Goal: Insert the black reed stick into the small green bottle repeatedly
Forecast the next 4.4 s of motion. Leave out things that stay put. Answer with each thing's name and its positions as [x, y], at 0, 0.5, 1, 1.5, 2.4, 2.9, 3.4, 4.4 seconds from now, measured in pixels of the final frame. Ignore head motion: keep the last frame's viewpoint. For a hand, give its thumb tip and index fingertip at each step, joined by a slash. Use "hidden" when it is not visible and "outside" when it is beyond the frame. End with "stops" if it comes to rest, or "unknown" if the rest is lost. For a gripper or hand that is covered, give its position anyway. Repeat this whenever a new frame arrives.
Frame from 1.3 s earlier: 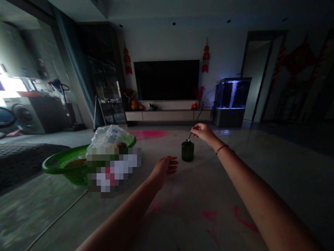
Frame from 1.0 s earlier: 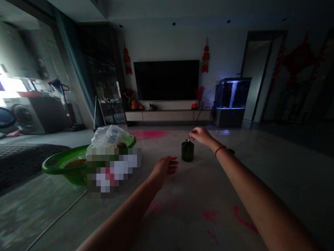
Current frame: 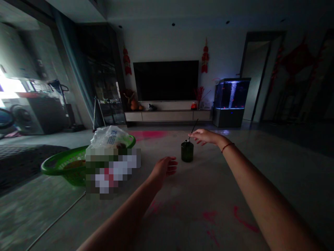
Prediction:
small green glass bottle: [187, 152] [187, 152] [186, 152] [186, 152] [186, 152] [185, 150] [182, 144] [180, 142]
left hand: [171, 159]/[175, 159] [171, 161]/[176, 162] [180, 177]/[181, 182] [181, 178]/[182, 184] [180, 179]/[182, 184] [180, 181]/[181, 185] [179, 183]/[181, 186] [180, 180]/[181, 184]
right hand: [189, 136]/[192, 138] [188, 159]/[185, 149] [186, 164]/[186, 152] [186, 163]/[187, 152] [186, 163]/[187, 153] [184, 161]/[186, 150] [180, 154]/[182, 146] [180, 149]/[180, 142]

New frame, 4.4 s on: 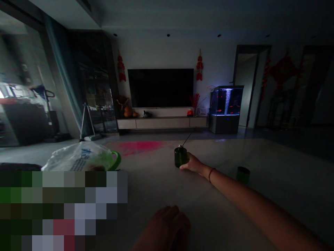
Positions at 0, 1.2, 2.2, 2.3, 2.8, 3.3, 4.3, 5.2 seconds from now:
left hand: [186, 229]/[188, 237] [184, 235]/[189, 235] [181, 240]/[190, 237] [182, 238]/[190, 237] [182, 237]/[190, 237] [183, 235]/[191, 236] [166, 209]/[160, 218] [160, 185]/[160, 184]
right hand: [181, 168]/[181, 158] [180, 168]/[183, 156] [183, 172]/[181, 163] [182, 172]/[182, 161] [184, 172]/[182, 161] [183, 171]/[182, 160] [210, 187]/[212, 191] [203, 162]/[196, 162]

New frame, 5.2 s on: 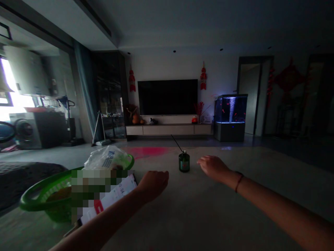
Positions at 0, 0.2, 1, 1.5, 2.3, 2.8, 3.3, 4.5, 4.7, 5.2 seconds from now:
black reed stick: [177, 144] [177, 144] [177, 145] [184, 138] [213, 184] [210, 184] stops
white wick stick: [185, 151] [185, 151] [182, 152] [181, 149] [215, 193] stops
green bottle cap: [239, 174] [239, 174] [239, 174] [239, 174] [239, 174] [216, 167] [183, 150] stops
left hand: [166, 181]/[167, 182] [165, 193]/[163, 198] stops
right hand: [202, 165]/[196, 165] [187, 154]/[188, 152] [182, 153]/[182, 155] [183, 145]/[182, 148] [211, 179]/[213, 177] [221, 174]/[216, 166] [182, 153]/[183, 149] [190, 149]/[188, 151] [191, 151]/[189, 153] [207, 180]/[207, 178]

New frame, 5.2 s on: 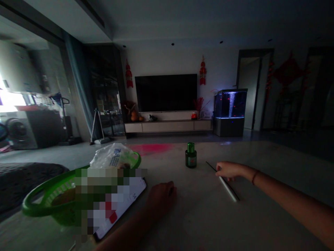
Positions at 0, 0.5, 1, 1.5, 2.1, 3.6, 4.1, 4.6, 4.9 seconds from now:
black reed stick: [221, 178] [222, 176] [209, 160] [217, 158] stops
white wick stick: [228, 189] [229, 190] [212, 167] [208, 165] stops
left hand: [175, 189]/[173, 195] [176, 189]/[174, 195] [176, 188]/[173, 196] [176, 189]/[172, 197] [175, 190]/[172, 198] [174, 174]/[175, 189] [173, 176]/[174, 192] [174, 177]/[176, 193] [175, 178]/[177, 198]
right hand: [217, 174]/[217, 173] [225, 185]/[224, 184] [212, 166]/[211, 166] [194, 144]/[192, 143] [207, 162]/[207, 165] [194, 148]/[198, 144] [186, 157]/[192, 148] [188, 160]/[192, 154] [190, 164]/[194, 157]

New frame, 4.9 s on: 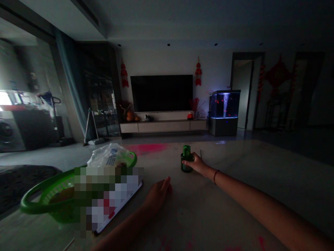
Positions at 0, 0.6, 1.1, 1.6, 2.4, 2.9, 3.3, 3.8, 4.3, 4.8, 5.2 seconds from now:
small green glass bottle: [187, 163] [187, 167] [190, 173] [194, 179] [188, 166] [181, 172] [179, 173] [182, 176] stops
green bottle cap: [186, 151] [188, 153] [190, 158] [194, 163] [191, 148] [185, 153] [185, 154] [190, 159] [195, 160] stops
left hand: [169, 175]/[171, 194] [170, 176]/[171, 195] [171, 177]/[171, 194] [168, 175]/[170, 191] [175, 168]/[186, 176] [172, 167]/[187, 174] [172, 166]/[184, 175] [174, 168]/[185, 176] stops
right hand: [183, 162]/[187, 156] [185, 166]/[187, 159] [188, 173]/[189, 163] [192, 182]/[192, 170] [188, 165]/[187, 158] [182, 171]/[179, 164] [185, 154]/[183, 148] [196, 148]/[199, 150] [190, 158]/[196, 160] [196, 163]/[190, 155] [196, 168]/[190, 154]

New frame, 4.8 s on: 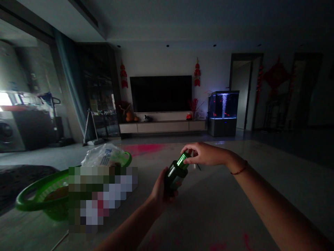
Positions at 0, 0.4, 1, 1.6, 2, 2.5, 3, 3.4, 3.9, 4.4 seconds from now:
right hand: [185, 164]/[181, 156] [185, 168]/[181, 155] [185, 165]/[184, 158] [190, 173]/[183, 156] [184, 160]/[185, 162] [187, 165]/[187, 158] [186, 160]/[185, 154] [191, 167]/[186, 156] [186, 157]/[189, 159] [193, 166]/[185, 156]

